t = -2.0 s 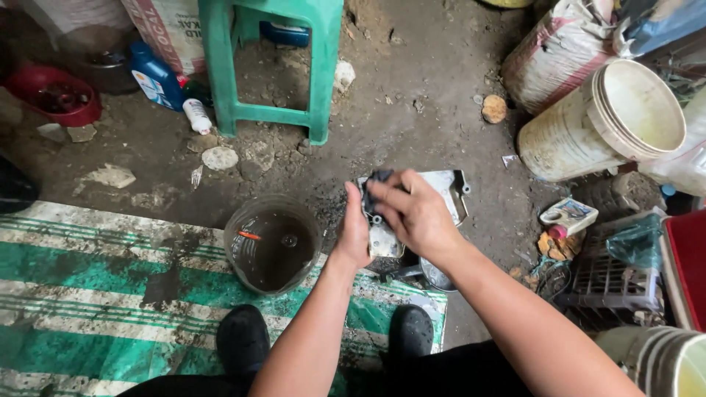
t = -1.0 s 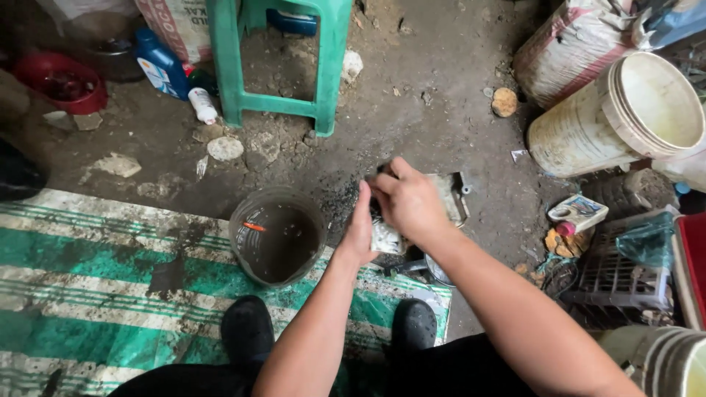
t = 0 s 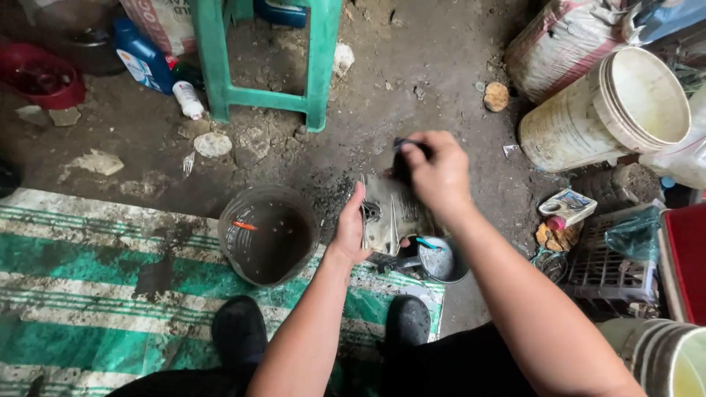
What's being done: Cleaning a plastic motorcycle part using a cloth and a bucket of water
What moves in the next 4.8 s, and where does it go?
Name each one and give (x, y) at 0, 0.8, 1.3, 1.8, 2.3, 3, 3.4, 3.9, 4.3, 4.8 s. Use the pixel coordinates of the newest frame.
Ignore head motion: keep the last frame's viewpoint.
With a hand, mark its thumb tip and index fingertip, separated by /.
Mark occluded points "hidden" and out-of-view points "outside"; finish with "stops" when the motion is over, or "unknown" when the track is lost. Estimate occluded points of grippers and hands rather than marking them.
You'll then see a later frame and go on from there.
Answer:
beige plastic motorcycle cover: (397, 213) (391, 223) (385, 206) (394, 222) (381, 201) (375, 186) (385, 199) (368, 172) stops
dark cleaning cloth: (406, 160) (379, 167) (407, 170) (377, 164) (376, 174) (390, 167) (411, 160) (362, 187) (365, 198) (433, 177)
left hand: (361, 181)/(399, 188) (367, 183)/(403, 188) (346, 169)/(389, 167) (363, 178)/(401, 179) (367, 184)/(379, 167) (364, 178)/(372, 154) (379, 206)/(372, 168) (365, 195)/(353, 152) (358, 193)/(348, 151) (359, 201)/(335, 152)
right hand: (408, 149)/(408, 143) (377, 182)/(387, 168) (411, 177)/(412, 154) (379, 182)/(382, 160) (389, 188)/(380, 169) (390, 176)/(390, 163) (407, 162)/(408, 154) (373, 200)/(367, 189) (374, 206)/(371, 197) (438, 166)/(434, 163)

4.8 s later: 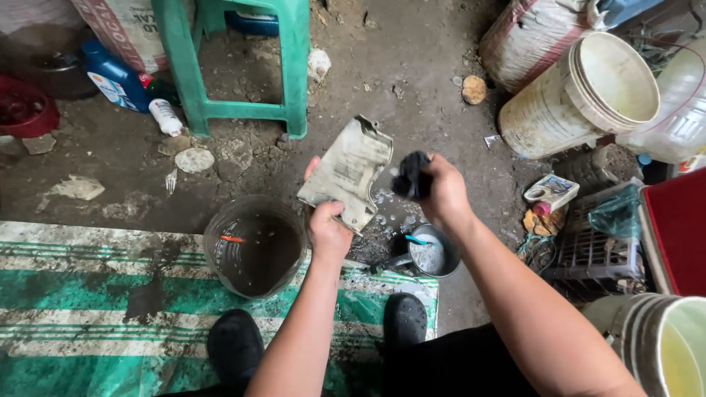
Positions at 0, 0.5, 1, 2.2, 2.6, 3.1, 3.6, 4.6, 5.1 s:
beige plastic motorcycle cover: (349, 173) (363, 190) (373, 203) (375, 206) (382, 202) (371, 216) (363, 208) (372, 226) (365, 223)
dark cleaning cloth: (411, 176) (395, 192) (411, 178) (358, 202) (346, 198) (365, 166) (383, 175) (412, 178) (403, 183)
left hand: (341, 207)/(313, 160) (307, 200)/(345, 168) (383, 214)/(369, 193) (331, 194)/(348, 163) (323, 177)/(352, 167) (335, 198)/(348, 159) (321, 190)/(334, 153) (330, 197)/(366, 163) (331, 191)/(372, 163)
right hand: (416, 165)/(411, 163) (381, 208)/(389, 182) (417, 150)/(413, 161) (354, 194)/(358, 190) (343, 199)/(348, 196) (365, 163)/(375, 162) (383, 179)/(382, 160) (423, 159)/(419, 156) (425, 155)/(428, 166)

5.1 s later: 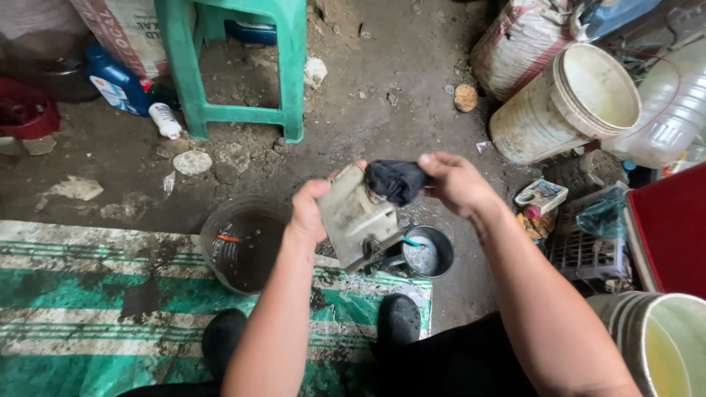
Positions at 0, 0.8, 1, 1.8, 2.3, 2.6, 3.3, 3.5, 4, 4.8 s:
beige plastic motorcycle cover: (359, 218) (359, 219) (364, 223) (377, 222) (383, 221) (378, 216) (389, 206) (387, 204) (390, 185) (377, 171)
dark cleaning cloth: (395, 181) hidden hidden hidden hidden (417, 263) (404, 269) (408, 267) (408, 263) (342, 205)
left hand: (325, 187)/(365, 161) (310, 192)/(344, 179) (321, 199)/(346, 183) (332, 199)/(353, 177) (335, 207)/(353, 180) (338, 212)/(349, 180) (352, 220)/(357, 185) (349, 225)/(358, 187) (361, 209)/(360, 171) (331, 188)/(349, 172)
right hand: (416, 154)/(419, 165) (420, 261)/(426, 253) (404, 275)/(418, 259) (399, 288)/(408, 275) (405, 292)/(413, 278) (413, 271)/(409, 260) (406, 268)/(404, 271) (404, 267)/(398, 259) (407, 271)/(402, 260) (345, 205)/(341, 195)

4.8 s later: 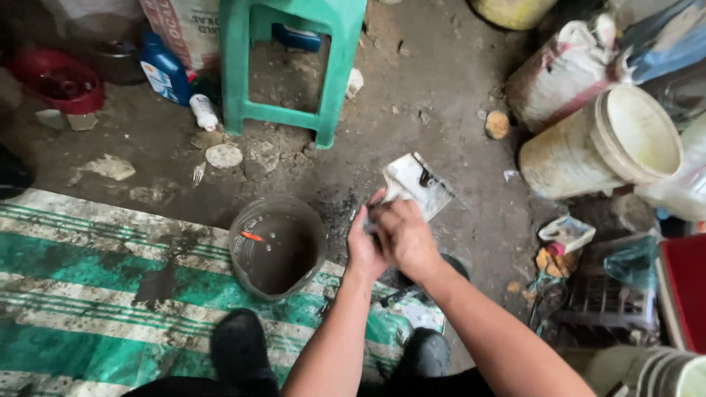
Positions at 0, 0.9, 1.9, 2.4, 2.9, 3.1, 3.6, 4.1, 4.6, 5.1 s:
beige plastic motorcycle cover: (410, 192) (408, 181) (414, 184) (421, 183) (428, 187) (418, 187) (423, 189) (413, 184) (407, 189) (400, 189)
dark cleaning cloth: (373, 224) (382, 210) (382, 215) (391, 210) (391, 212) (385, 224) (382, 223) (399, 213) (407, 202) (401, 203)
left hand: (362, 204)/(381, 189) (365, 200)/(382, 184) (375, 197)/(390, 182) (378, 202)/(389, 185) (380, 199)/(396, 186) (372, 198)/(387, 183) (374, 197)/(392, 183) (373, 197)/(389, 182) (376, 202)/(389, 182) (369, 206)/(382, 187)
right hand: (376, 224)/(373, 213) (382, 211)/(381, 203) (385, 207)/(380, 208) (392, 200)/(391, 196) (395, 201)/(389, 195) (388, 214)/(381, 212) (383, 209)/(379, 206) (399, 203)/(399, 199) (410, 192)/(409, 186) (397, 200)/(402, 189)

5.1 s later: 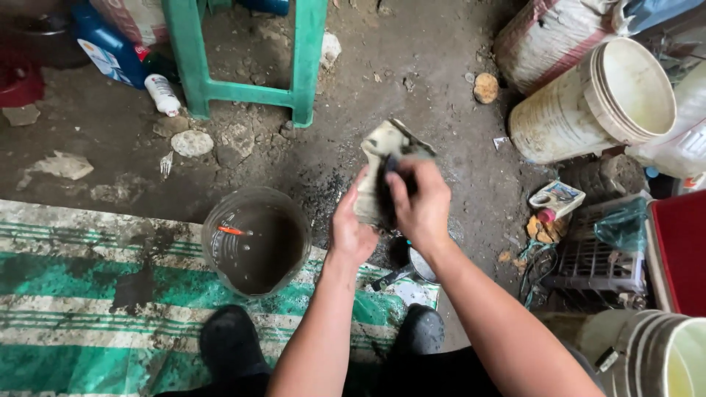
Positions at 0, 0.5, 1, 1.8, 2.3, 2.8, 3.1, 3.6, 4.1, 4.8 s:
beige plastic motorcycle cover: (388, 165) (401, 168) (408, 175) (403, 173) (411, 184) (364, 149) (390, 176) (368, 153) (380, 157) (380, 146)
dark cleaning cloth: (389, 182) (389, 218) (370, 219) (364, 221) (369, 255) (386, 233) (391, 223) (400, 207) (392, 218) (381, 234)
left hand: (356, 186)/(370, 164) (363, 179)/(374, 165) (370, 183)/(381, 167) (366, 170)/(369, 172) (377, 172)/(378, 181) (315, 153)/(333, 156) (343, 175)/(363, 180) (321, 168)/(341, 163) (328, 167)/(335, 133) (355, 170)/(347, 139)
right hand: (385, 179)/(390, 167) (389, 226)/(375, 214) (383, 231)/(365, 226) (376, 239)/(361, 227) (368, 239)/(355, 218) (386, 236)/(394, 201) (395, 213)/(404, 191) (428, 204)/(427, 191) (398, 228)/(414, 197) (384, 215)/(380, 200)

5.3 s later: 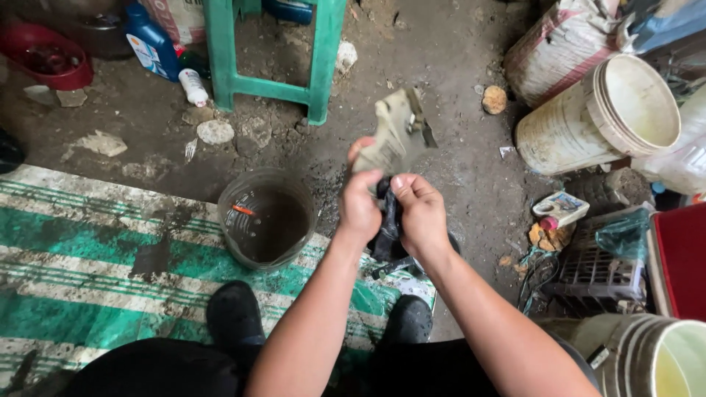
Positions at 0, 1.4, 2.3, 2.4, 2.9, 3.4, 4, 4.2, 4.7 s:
beige plastic motorcycle cover: (394, 140) (395, 149) (405, 160) (403, 160) (406, 164) (407, 157) (406, 162) (404, 156) (415, 168)
dark cleaning cloth: (387, 218) (372, 219) (367, 207) (364, 234) (366, 215) (369, 218) (371, 230) (381, 215) (380, 221)
left hand: (379, 174)/(371, 141) (354, 180)/(360, 139) (360, 181)/(370, 147) (357, 180)/(366, 148) (364, 179)/(377, 148) (362, 181)/(371, 150) (366, 178)/(377, 147) (362, 179)/(371, 147) (376, 181)/(390, 153)
right hand: (395, 179)/(390, 182) (380, 205)/(384, 191) (366, 222)/(361, 204) (367, 223)/(365, 208) (362, 226)/(361, 202) (374, 212)/(370, 194) (381, 216)/(382, 213) (397, 202)/(394, 198) (374, 225)/(373, 206)

